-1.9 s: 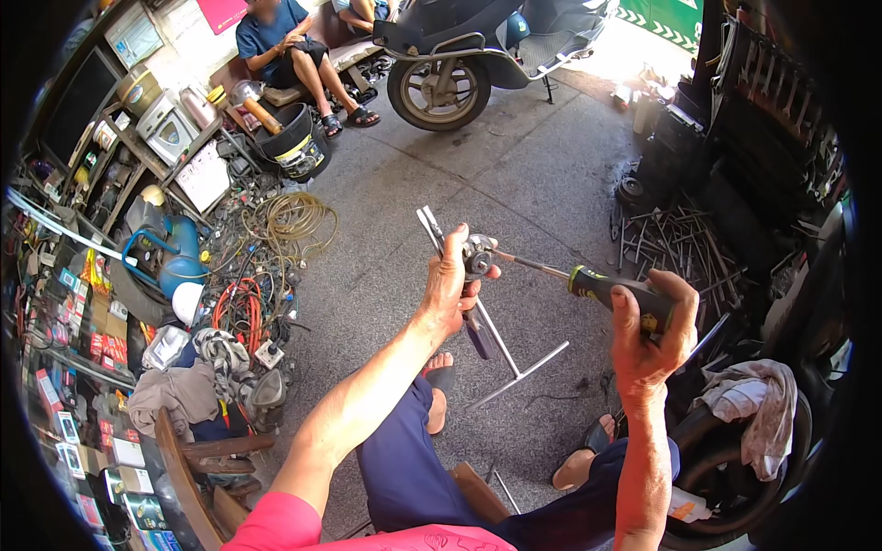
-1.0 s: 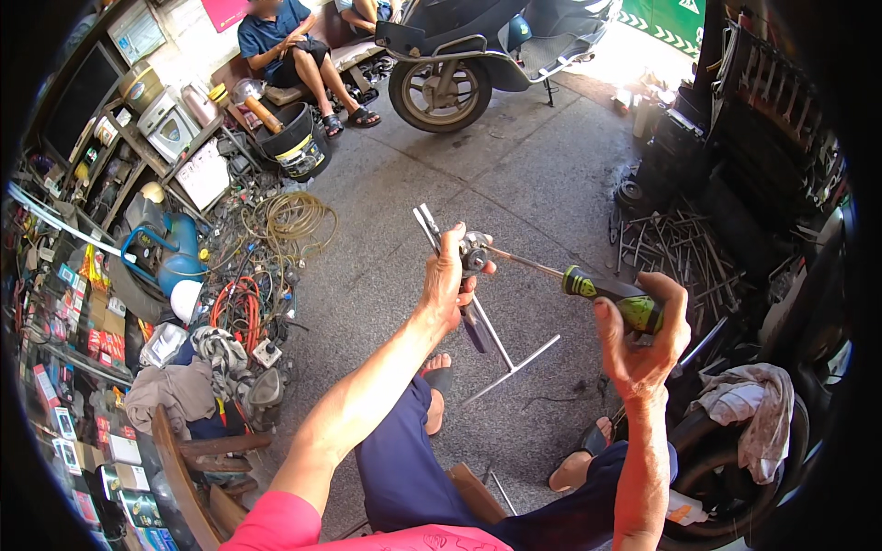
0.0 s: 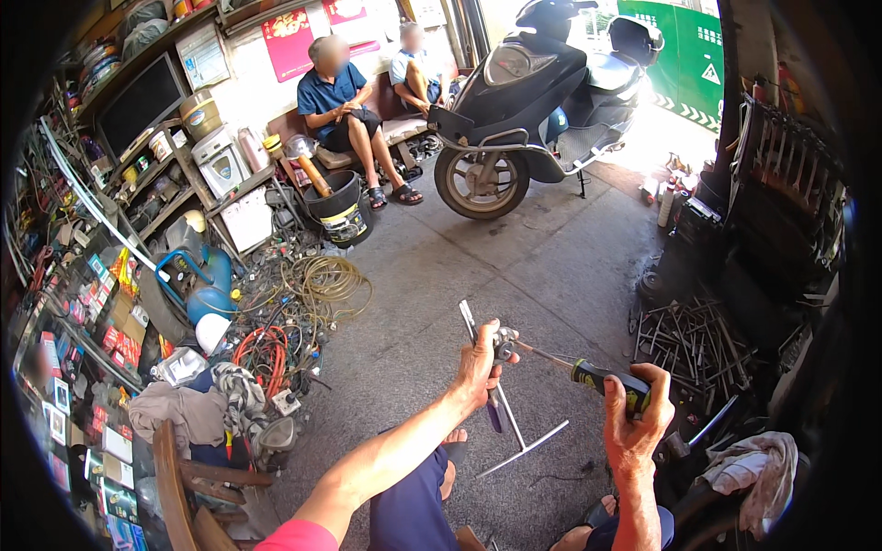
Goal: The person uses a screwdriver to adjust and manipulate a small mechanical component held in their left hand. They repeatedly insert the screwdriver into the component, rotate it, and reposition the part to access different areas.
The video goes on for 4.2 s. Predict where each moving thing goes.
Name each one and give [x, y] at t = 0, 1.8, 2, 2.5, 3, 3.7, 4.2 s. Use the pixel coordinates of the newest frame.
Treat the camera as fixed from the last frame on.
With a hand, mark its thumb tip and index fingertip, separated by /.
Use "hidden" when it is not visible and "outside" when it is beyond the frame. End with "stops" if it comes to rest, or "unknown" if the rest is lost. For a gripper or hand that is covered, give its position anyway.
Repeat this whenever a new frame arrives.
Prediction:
right hand: [609, 380]/[636, 371] [605, 391]/[643, 367] [601, 404]/[641, 365] [602, 397]/[644, 359] [600, 394]/[639, 356] stops

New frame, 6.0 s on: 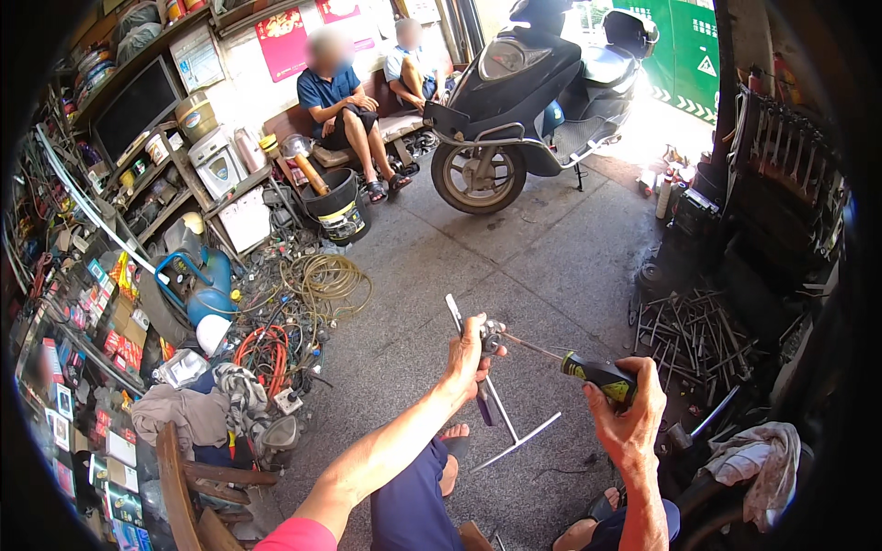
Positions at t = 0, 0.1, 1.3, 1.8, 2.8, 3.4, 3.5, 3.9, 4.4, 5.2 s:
green and black screwdriver: [573, 365] [573, 365] [570, 374] [570, 373] [566, 374] [566, 374] [571, 374] [621, 351] [583, 368] [577, 368]
small round metal component: [489, 336] [490, 336] [490, 337] [490, 337] [489, 338] [486, 337] [490, 336] [476, 323] [481, 327] [484, 328]
left hand: [480, 314]/[502, 330] [480, 314]/[502, 329] [482, 314]/[501, 332] [481, 314]/[501, 331] [482, 314]/[499, 332] [481, 315]/[498, 333] [482, 314]/[499, 331] [462, 300]/[486, 314] [468, 300]/[497, 314] [470, 303]/[499, 316]
right hand: [590, 386]/[623, 367] [588, 388]/[621, 369] [584, 402]/[612, 375] [584, 400]/[612, 371] [579, 404]/[606, 374] [579, 403]/[607, 377] [582, 401]/[610, 376] [637, 378]/[664, 362] [604, 391]/[633, 374] [594, 392]/[623, 375]

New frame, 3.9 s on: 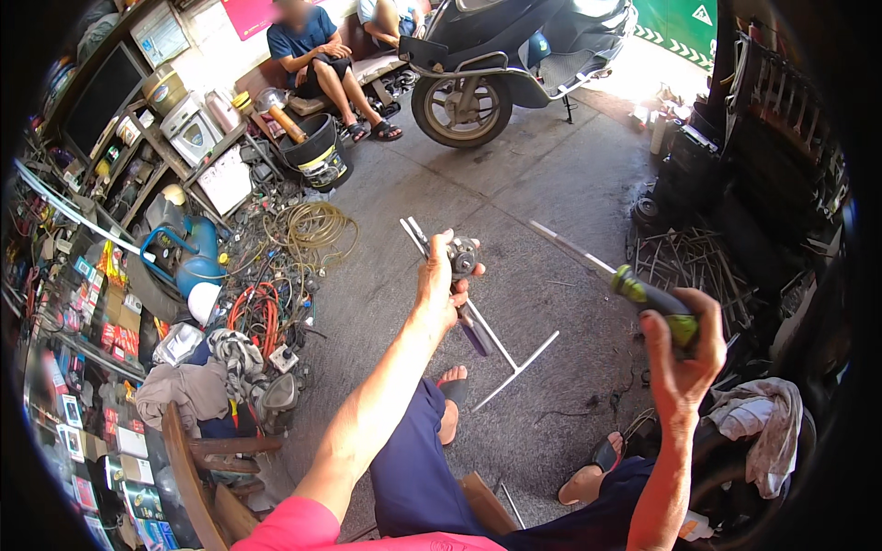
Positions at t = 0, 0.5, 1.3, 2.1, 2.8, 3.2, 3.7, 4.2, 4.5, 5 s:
green and black screwdriver: [626, 282] [584, 301] [577, 302] [585, 302] [584, 302] [585, 300] [575, 302] [575, 304] [582, 304] [563, 310]
left hand: [444, 232]/[472, 246] [451, 231]/[484, 245] [453, 234]/[487, 247] [463, 235]/[486, 248] [453, 232]/[481, 242] [441, 232]/[473, 241] [448, 236]/[480, 246] stops
right hand: [645, 314]/[673, 296] [608, 327]/[639, 309] [597, 329]/[627, 310] [611, 319]/[634, 311] [616, 310]/[621, 315] [615, 314]/[627, 313] [603, 318]/[619, 316] [604, 317]/[617, 315] [614, 311]/[623, 320] [583, 342]/[622, 313]

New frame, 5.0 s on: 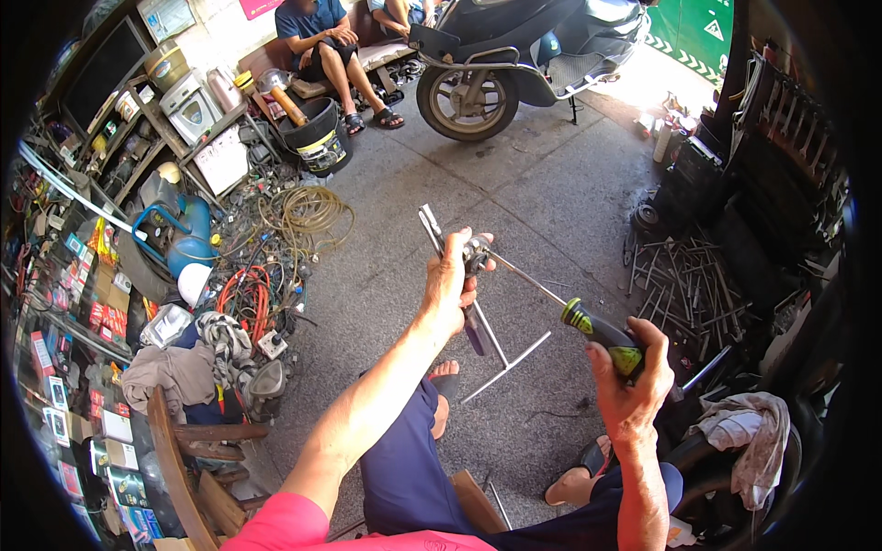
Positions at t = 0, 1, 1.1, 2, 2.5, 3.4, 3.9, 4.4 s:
green and black screwdriver: [575, 315] [581, 307] [581, 310] [579, 314] [585, 314] [663, 284] [555, 350] [602, 345]
small round metal component: [474, 255] [480, 257] [480, 259] [483, 262] [485, 264] [466, 250] [511, 274] [477, 276]
metal T-handle socket wrench: [481, 317] [486, 322] [486, 324] [488, 328] [489, 329] [496, 326] [526, 345] [553, 312]
purple-handled flat screwdriver: [469, 324] [473, 327] [474, 329] [475, 333] [475, 336] [475, 320] [508, 348] [466, 325]
left hand: [465, 232]/[488, 240] [468, 233]/[492, 245] [469, 234]/[493, 246] [474, 237]/[497, 252] [473, 238]/[498, 253] [450, 221]/[484, 235] [490, 239]/[526, 258] [470, 247]/[495, 247]
right hand: [593, 349]/[633, 323] [604, 341]/[646, 315] [603, 343]/[647, 313] [604, 349]/[653, 310] [614, 336]/[654, 310] [653, 330]/[642, 336] [537, 382]/[542, 385] [573, 383]/[580, 379]

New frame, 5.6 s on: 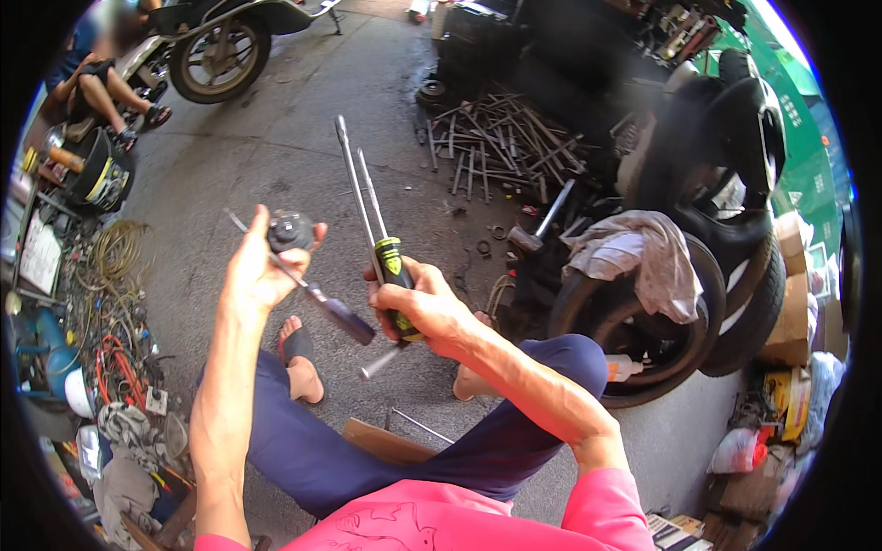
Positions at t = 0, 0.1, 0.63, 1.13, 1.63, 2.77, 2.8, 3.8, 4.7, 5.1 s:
green and black screwdriver: [389, 253] [378, 255] [353, 266] [351, 257] [352, 266] [379, 303] [388, 299] [429, 219] [387, 216] [344, 253]
small round metal component: [289, 231] [305, 233] [313, 237] [304, 232] [303, 253] hidden hidden [281, 241] [266, 240] [237, 229]
metal T-handle socket wrench: [369, 237] [352, 234] [322, 243] [320, 229] [325, 232] [364, 271] [369, 274] hidden hidden hidden
purple-handled flat screwdriver: [316, 293] [328, 289] [331, 292] [332, 281] [347, 298] [362, 326] [367, 322] [419, 241] [294, 271] [197, 221]
left hand: [259, 205]/[296, 218] [270, 204]/[309, 217] [281, 200]/[323, 213] [271, 210]/[304, 203] [293, 196]/[310, 222] [359, 260]/[351, 293] [350, 253]/[346, 282] [257, 204]/[287, 209] [228, 213]/[261, 217] [203, 212]/[235, 203]
right hand: [374, 298]/[370, 280] [366, 301]/[361, 286] [349, 310]/[343, 290] [338, 297]/[350, 260] [342, 314]/[337, 303] [363, 351]/[348, 333] [367, 343]/[355, 325] [419, 250]/[420, 251] [365, 244]/[374, 240] [366, 281]/[364, 245]

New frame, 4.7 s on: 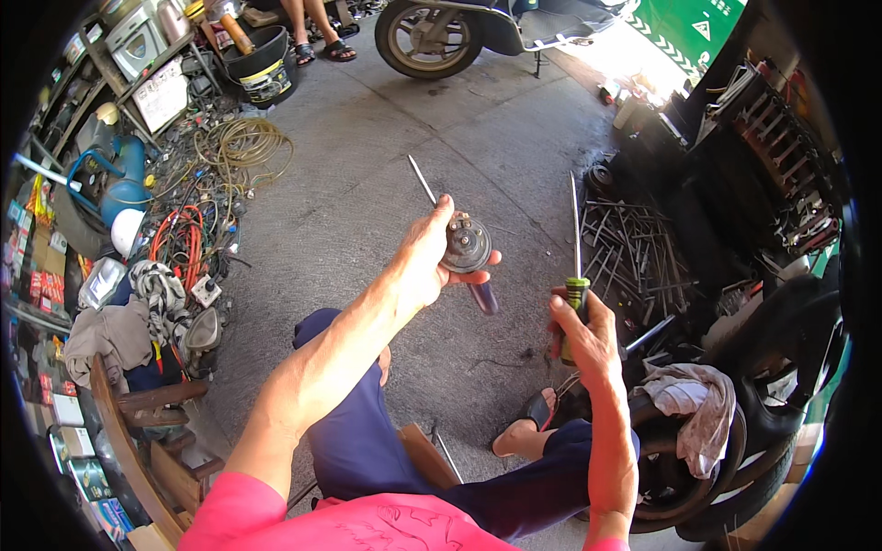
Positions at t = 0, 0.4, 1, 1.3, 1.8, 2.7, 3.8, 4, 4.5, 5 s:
green and black screwdriver: [577, 287] [541, 299] [544, 303] [542, 305] [540, 305] [572, 294] [576, 300] [588, 299] [611, 347] [599, 345]
small round metal component: [466, 244] [444, 218] [433, 213] [436, 215] [433, 217] [448, 229] [447, 243] [450, 247] [447, 264] [441, 272]
purple-handled flat screwdriver: [475, 284] [408, 184] [395, 174] [398, 175] [398, 175] [429, 190] [429, 192] [431, 194] [417, 212] [410, 217]
left hand: [445, 198]/[470, 221] [420, 182]/[453, 194] [419, 180]/[447, 189] [423, 182]/[450, 191] [422, 184]/[450, 194] [444, 196]/[464, 212] [450, 202]/[467, 230] [453, 203]/[472, 233] [445, 213]/[476, 250] [435, 223]/[468, 259]
right hand: [554, 299]/[553, 297] [549, 331]/[557, 302] [556, 338]/[565, 308] [554, 340]/[561, 310] [553, 338]/[560, 310] [625, 301]/[616, 288] [629, 309]/[643, 308] [638, 325]/[661, 309] [702, 382]/[696, 341] [671, 363]/[683, 337]

